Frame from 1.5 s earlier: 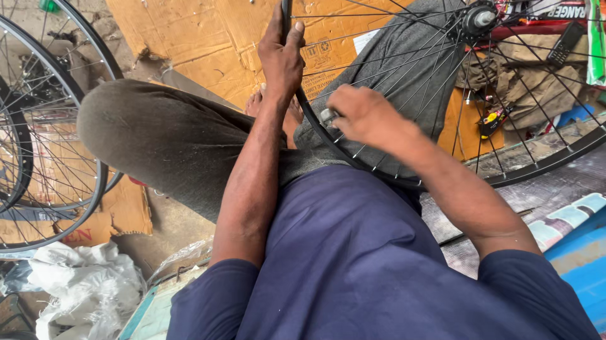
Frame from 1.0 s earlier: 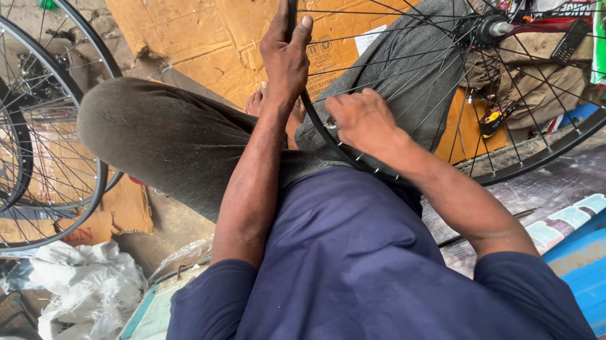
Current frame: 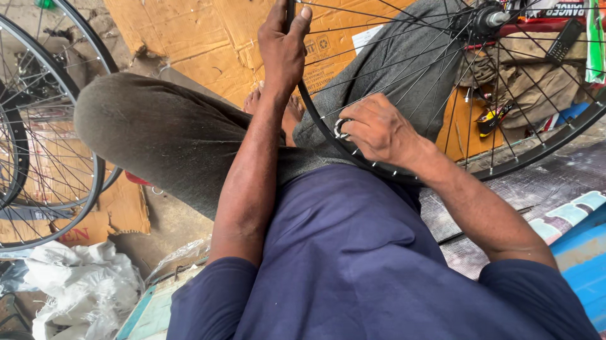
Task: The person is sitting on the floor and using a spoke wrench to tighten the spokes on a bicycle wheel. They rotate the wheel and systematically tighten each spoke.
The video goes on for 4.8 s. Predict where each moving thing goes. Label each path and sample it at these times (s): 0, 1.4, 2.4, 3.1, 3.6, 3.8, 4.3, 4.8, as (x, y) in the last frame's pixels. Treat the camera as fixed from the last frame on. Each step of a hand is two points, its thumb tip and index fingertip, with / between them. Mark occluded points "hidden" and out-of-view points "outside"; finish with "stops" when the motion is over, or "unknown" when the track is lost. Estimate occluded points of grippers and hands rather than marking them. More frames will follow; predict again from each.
round silver spoke wrench: (342, 128) (337, 121) (338, 114) (326, 115) (325, 118) (330, 117) (328, 117) (334, 118)
left hand: (306, 13)/(301, 0) (314, 19)/outside (309, 9)/outside (305, 11)/outside (306, 14)/outside (307, 17)/outside (308, 18)/outside (310, 22)/outside
right hand: (354, 135)/(347, 130) (347, 133)/(336, 109) (347, 130)/(346, 123) (334, 118)/(335, 104) (335, 122)/(336, 110) (338, 122)/(337, 106) (336, 115)/(335, 109) (346, 125)/(347, 110)

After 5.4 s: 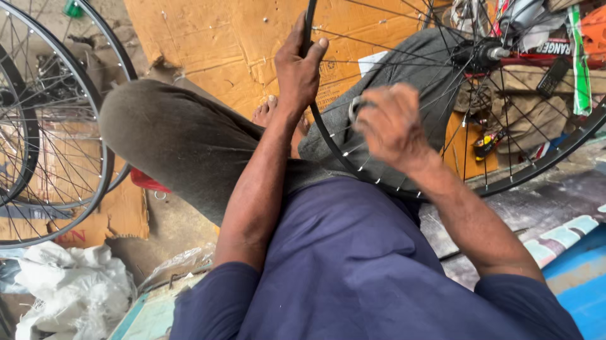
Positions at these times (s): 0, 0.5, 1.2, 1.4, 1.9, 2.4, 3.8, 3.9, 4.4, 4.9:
round silver spoke wrench: (356, 110) (348, 123) (343, 132) (342, 135) (342, 132) (337, 135) (333, 123) (332, 122) (327, 126) (327, 130)
right hand: (357, 123)/(363, 119) (353, 126)/(345, 121) (352, 140)/(351, 124) (353, 141)/(341, 125) (351, 142)/(349, 126) (347, 129)/(340, 121) (343, 135)/(344, 124) (345, 119)/(332, 108) (338, 128)/(335, 119) (335, 134)/(332, 121)

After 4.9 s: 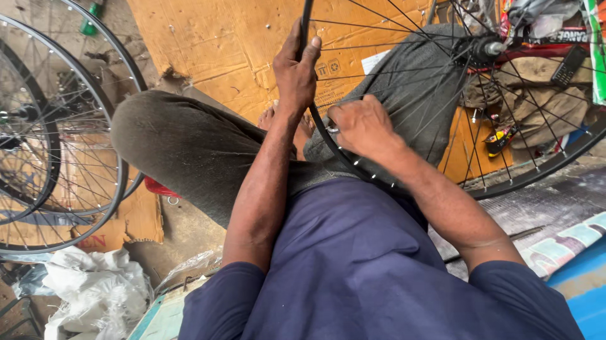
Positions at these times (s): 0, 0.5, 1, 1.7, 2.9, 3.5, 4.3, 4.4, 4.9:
round silver spoke wrench: (332, 129) (333, 127) (341, 132) (337, 130) (340, 133) (342, 129) (354, 100) (348, 111) (334, 120)
right hand: (340, 133)/(337, 120) (340, 130)/(338, 119) (344, 144)/(344, 133) (346, 125)/(342, 118) (343, 144)/(342, 132) (345, 144)/(348, 139) (358, 115)/(356, 104) (348, 114)/(347, 104) (341, 118)/(339, 111)

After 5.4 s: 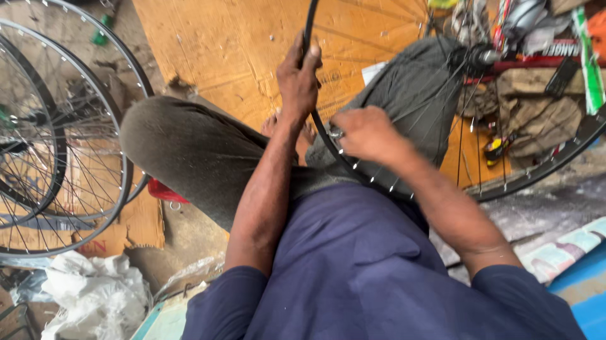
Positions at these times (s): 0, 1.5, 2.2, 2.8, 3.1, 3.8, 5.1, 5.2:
black spoked bicycle wheel: (477, 59) (482, 54) (481, 56) (486, 50) (486, 50) stops
round silver spoke wrench: (336, 132) (340, 142) (355, 132) (346, 136) (349, 135) (347, 137) (347, 136) (346, 111)
left hand: (318, 47)/(304, 26) (317, 43)/(304, 21) (325, 43)/(310, 20) (325, 41)/(311, 17) (326, 41)/(314, 16) (327, 46)/(311, 19) stops
right hand: (341, 135)/(338, 125) (347, 139)/(347, 134) (368, 136)/(364, 133) (354, 128)/(350, 124) (355, 146)/(350, 128) (359, 152)/(353, 139) (354, 152)/(351, 141) (354, 126)/(355, 117)

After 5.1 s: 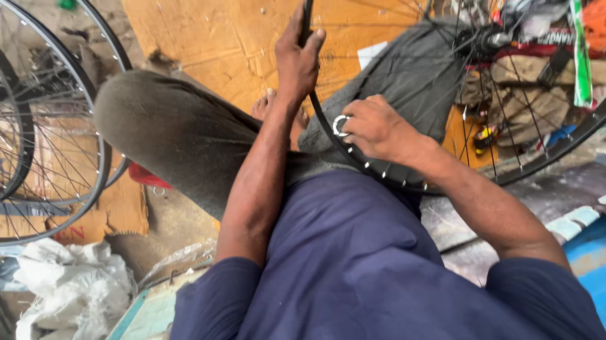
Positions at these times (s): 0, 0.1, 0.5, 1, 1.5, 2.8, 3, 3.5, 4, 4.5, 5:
round silver spoke wrench: (342, 126) (342, 101) (334, 117) (335, 120) (332, 124) (336, 118) (346, 95) (338, 123) (340, 125) (337, 128) (350, 105)
left hand: (320, 33)/(305, 3) (322, 33)/(303, 3) (320, 24)/outside (313, 28)/(307, 14) (314, 34)/(300, 6) (314, 33)/(297, 6) (314, 34)/(293, 6) (317, 28)/(300, 3) (318, 31)/(299, 5) (317, 34)/(300, 7) (315, 37)/(299, 11)
right hand: (349, 142)/(346, 131) (349, 116)/(351, 107) (341, 126)/(337, 119) (340, 126)/(339, 108) (340, 122)/(338, 114) (339, 133)/(338, 121) (348, 108)/(347, 98) (343, 122)/(339, 110) (354, 122)/(345, 115) (346, 123)/(343, 120) (354, 121)/(359, 112)

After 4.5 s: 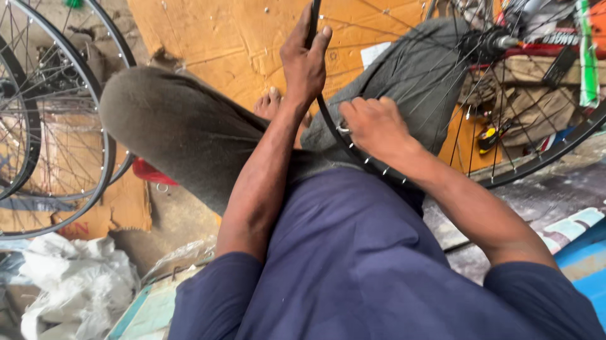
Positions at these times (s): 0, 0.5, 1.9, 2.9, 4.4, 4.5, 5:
round silver spoke wrench: (344, 127) (357, 103) (340, 119) (346, 123) (343, 104) (341, 114) (344, 116)
right hand: (353, 122)/(350, 118) (362, 120)/(366, 111) (345, 130)/(342, 121) (351, 138)/(343, 113) (346, 107)/(342, 98) (344, 115)/(339, 108) (360, 134)/(354, 121)

